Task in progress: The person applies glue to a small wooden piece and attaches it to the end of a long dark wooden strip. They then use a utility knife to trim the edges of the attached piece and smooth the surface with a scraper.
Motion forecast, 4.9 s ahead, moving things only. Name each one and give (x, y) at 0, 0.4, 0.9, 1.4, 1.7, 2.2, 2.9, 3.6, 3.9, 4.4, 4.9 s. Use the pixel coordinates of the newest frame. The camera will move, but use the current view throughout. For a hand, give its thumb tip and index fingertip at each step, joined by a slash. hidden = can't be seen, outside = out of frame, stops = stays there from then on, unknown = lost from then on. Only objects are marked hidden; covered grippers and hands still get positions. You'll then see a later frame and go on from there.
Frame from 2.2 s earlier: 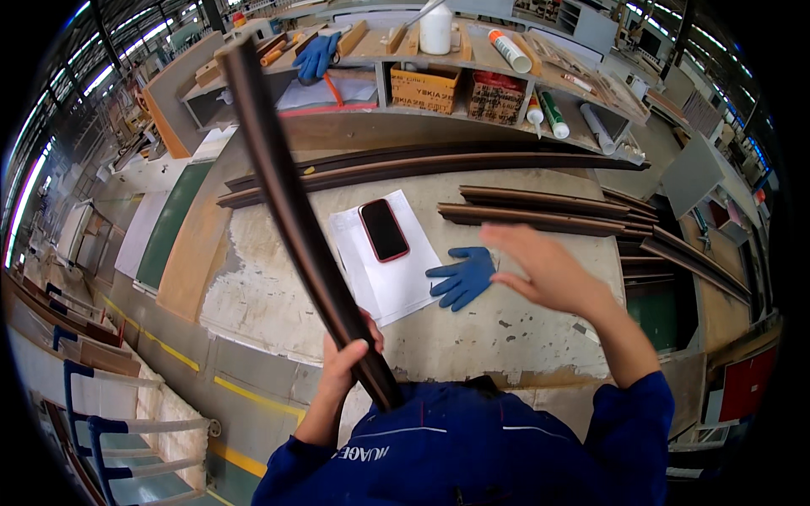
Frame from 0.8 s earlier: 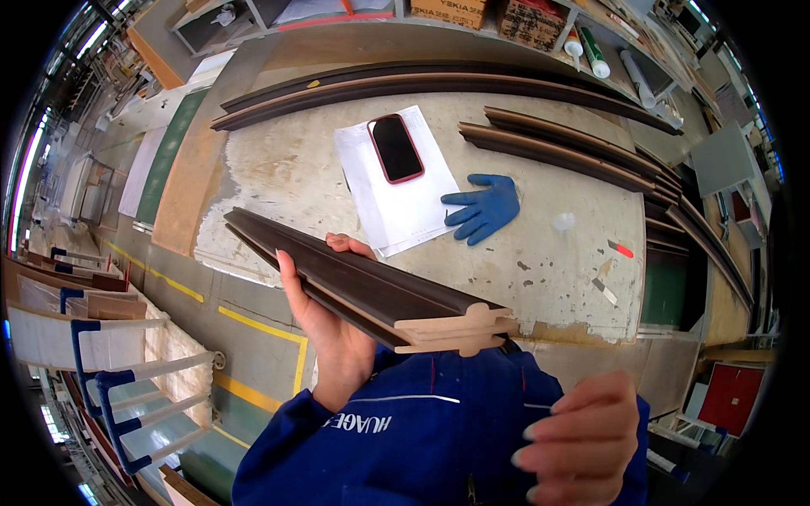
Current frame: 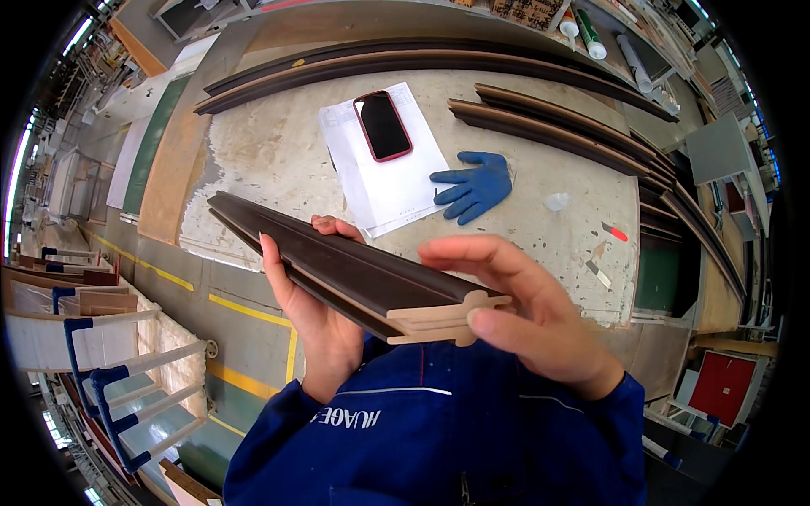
short dark wooden molding strip: (344, 273) (350, 268) (353, 267) (356, 264) (355, 262) (365, 256) (376, 259) (376, 268) (386, 270) (390, 270) (403, 284)
left hand: (262, 237)/(307, 227) (261, 237)/(313, 228) (263, 238)/(314, 229) (263, 240)/(316, 229) (265, 239)/(318, 228) (268, 237)/(320, 227) (281, 230)/(330, 226) (282, 234)/(332, 226) (286, 241)/(335, 231) (281, 251)/(327, 237) (277, 248)/(324, 239)
right hand: (473, 316)/(437, 245) (465, 318)/(422, 263) (467, 314)/(424, 263) (465, 313)/(428, 266) (468, 313)/(430, 266) (486, 305)/(466, 268) (510, 304)/(502, 287) (501, 305)/(505, 297) (504, 305)/(506, 300) (494, 309)/(496, 309) (493, 304)/(500, 307)

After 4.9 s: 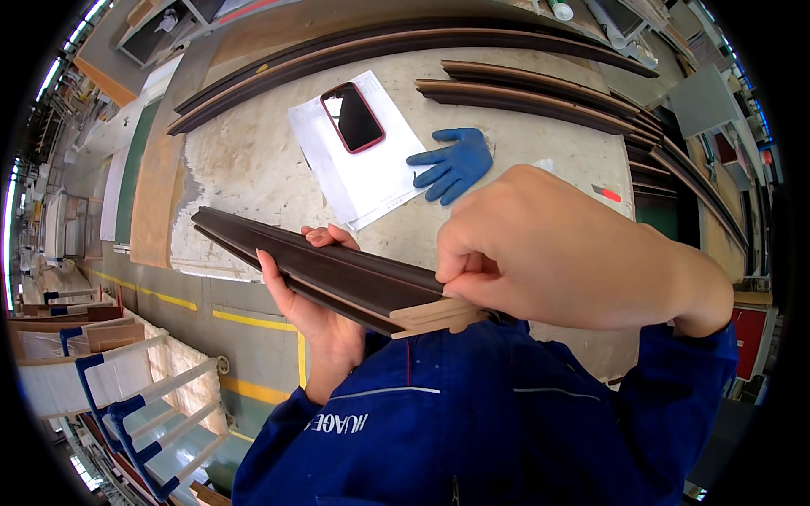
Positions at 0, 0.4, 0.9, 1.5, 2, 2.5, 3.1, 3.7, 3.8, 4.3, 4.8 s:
short dark wooden molding strip: (332, 273) (332, 278) (351, 265) (478, 243) (494, 237) stops
red-handled blade: (607, 194) (607, 194) (607, 194) (607, 194) (607, 194) (600, 191) (598, 243) (555, 212) (563, 216) (576, 221) (577, 220)
small white glue bottle: (543, 166) (543, 166) (543, 166) (543, 166) (543, 166) (543, 166) (543, 166) (526, 168) (526, 165) (607, 220) (598, 230)
left hand: (255, 253)/(301, 237) (253, 250)/(294, 236) (270, 240)/(314, 228) (418, 232)/(446, 231) (455, 230)/(466, 261) (487, 252)/(485, 277) (564, 251)/(580, 232) (538, 205)/(533, 211) (549, 212)/(542, 214) (562, 225)/(556, 221) (562, 222)/(556, 218)
right hand: (476, 283)/(485, 286) (478, 260)/(487, 268) (481, 255)/(477, 239) (515, 273)/(514, 246) (531, 264)/(536, 240) (607, 202)/(614, 195) (584, 247)/(588, 241) (525, 173)/(531, 157) (525, 172)/(530, 162) (600, 223)/(601, 220) (593, 233)/(593, 230)

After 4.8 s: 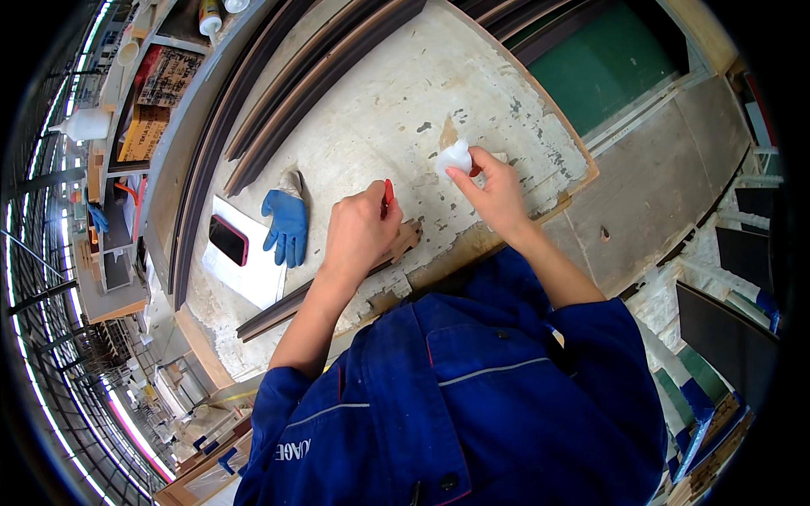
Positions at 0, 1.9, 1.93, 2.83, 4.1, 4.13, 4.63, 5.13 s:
small white glue bottle: (454, 159) (438, 229) (438, 228) (422, 232) (419, 232) (419, 232) (420, 231) (439, 208)
right hand: (448, 172)/(456, 159) (450, 238)/(448, 226) (449, 239)/(448, 227) (442, 237)/(437, 229) (444, 234)/(433, 224) (444, 234)/(433, 224) (445, 233)/(434, 223) (455, 216)/(447, 198)

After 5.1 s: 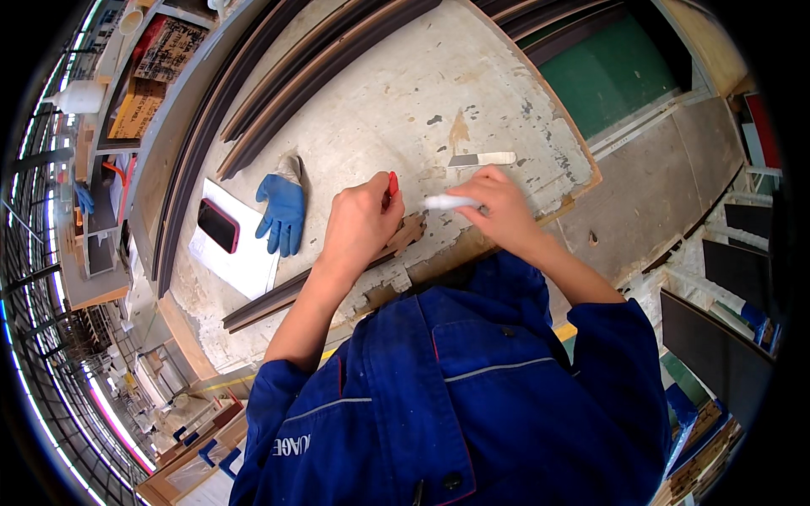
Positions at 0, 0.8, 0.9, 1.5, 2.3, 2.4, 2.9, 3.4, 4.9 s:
short dark wooden molding strip: (305, 282) (305, 282) (305, 282) (305, 282) (305, 282) (305, 282) (305, 280) (209, 346) (187, 373)
red-handled blade: (392, 187) (347, 141) (350, 141) (365, 124) (491, 152) (530, 124) (532, 102) stops
small white glue bottle: (448, 202) (460, 87) stops
white-handled blade: (482, 158) (482, 158) (482, 158) (482, 158) (482, 158) (482, 158) (482, 158) (467, 178) (305, 360)
left hand: (396, 193)/(385, 194) (336, 145)/(341, 145) (340, 146)/(344, 146) (351, 134)/(363, 133) (436, 215)/(439, 202) (397, 229)/(385, 199) (380, 276)/(371, 239) (317, 332)/(286, 296) (316, 354)/(285, 321)
right hand: (460, 211)/(453, 193) (457, 98)/(464, 86) (458, 100)/(465, 86) (518, 138)/(519, 123) (503, 150)/(501, 165) (529, 124)/(532, 141) (520, 129)/(532, 123) (479, 187)/(464, 166) (332, 349)/(287, 344)

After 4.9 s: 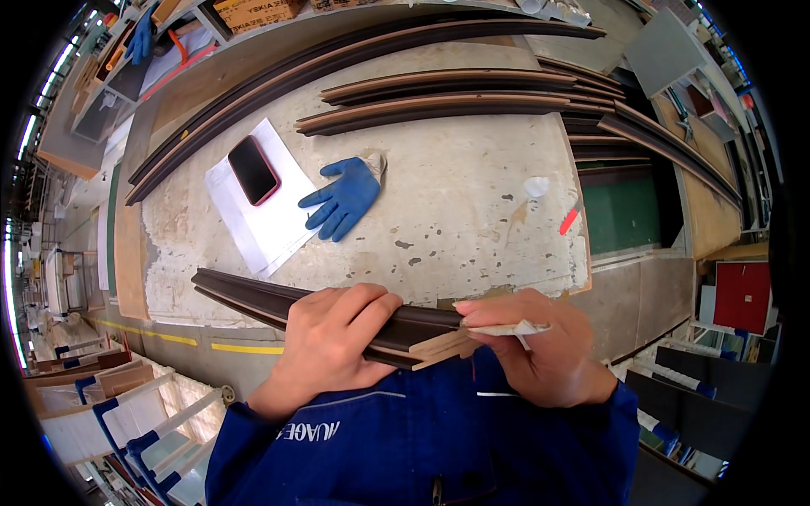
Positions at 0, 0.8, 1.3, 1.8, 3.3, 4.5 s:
short dark wooden molding strip: (335, 318) (335, 310) (319, 310) stops
white-handled blade: (500, 330) (492, 343) (493, 371) (497, 368) (482, 381) (486, 382)
right hand: (476, 334)/(470, 316) (481, 332)/(472, 319) (483, 346)/(476, 331) (482, 354)/(480, 337) (471, 373)/(474, 359) (474, 370)/(476, 360)

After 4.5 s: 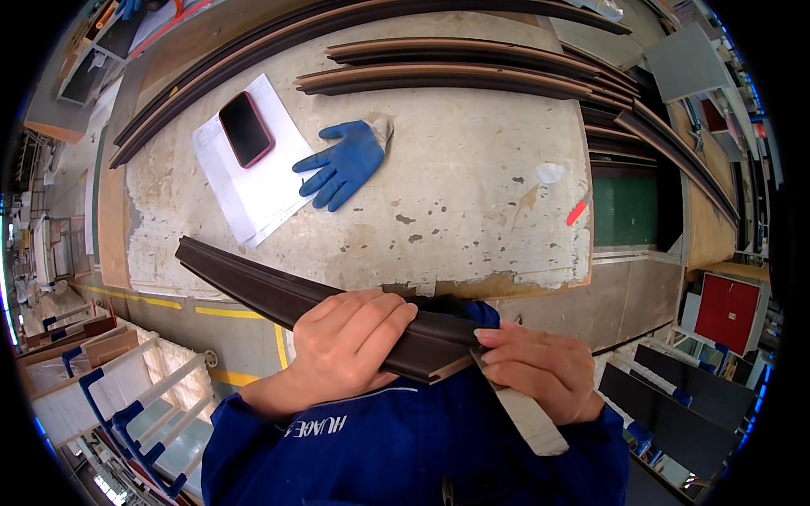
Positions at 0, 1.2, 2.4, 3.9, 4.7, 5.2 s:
short dark wooden molding strip: (329, 312) (342, 315) (363, 317) (359, 315) stops
white-handled blade: (519, 409) (522, 252) (497, 243) (496, 242) (497, 239) (501, 237)
left hand: (405, 345)/(407, 304) (413, 356)/(439, 343) (394, 364)/(447, 351) (399, 361)/(446, 351) (398, 361)/(443, 350) (407, 354)/(407, 317)
right hand: (485, 374)/(490, 365) (514, 258)/(488, 251) (490, 253)/(456, 241) (492, 251)/(458, 245) (495, 247)/(460, 245) (496, 240)/(467, 240)

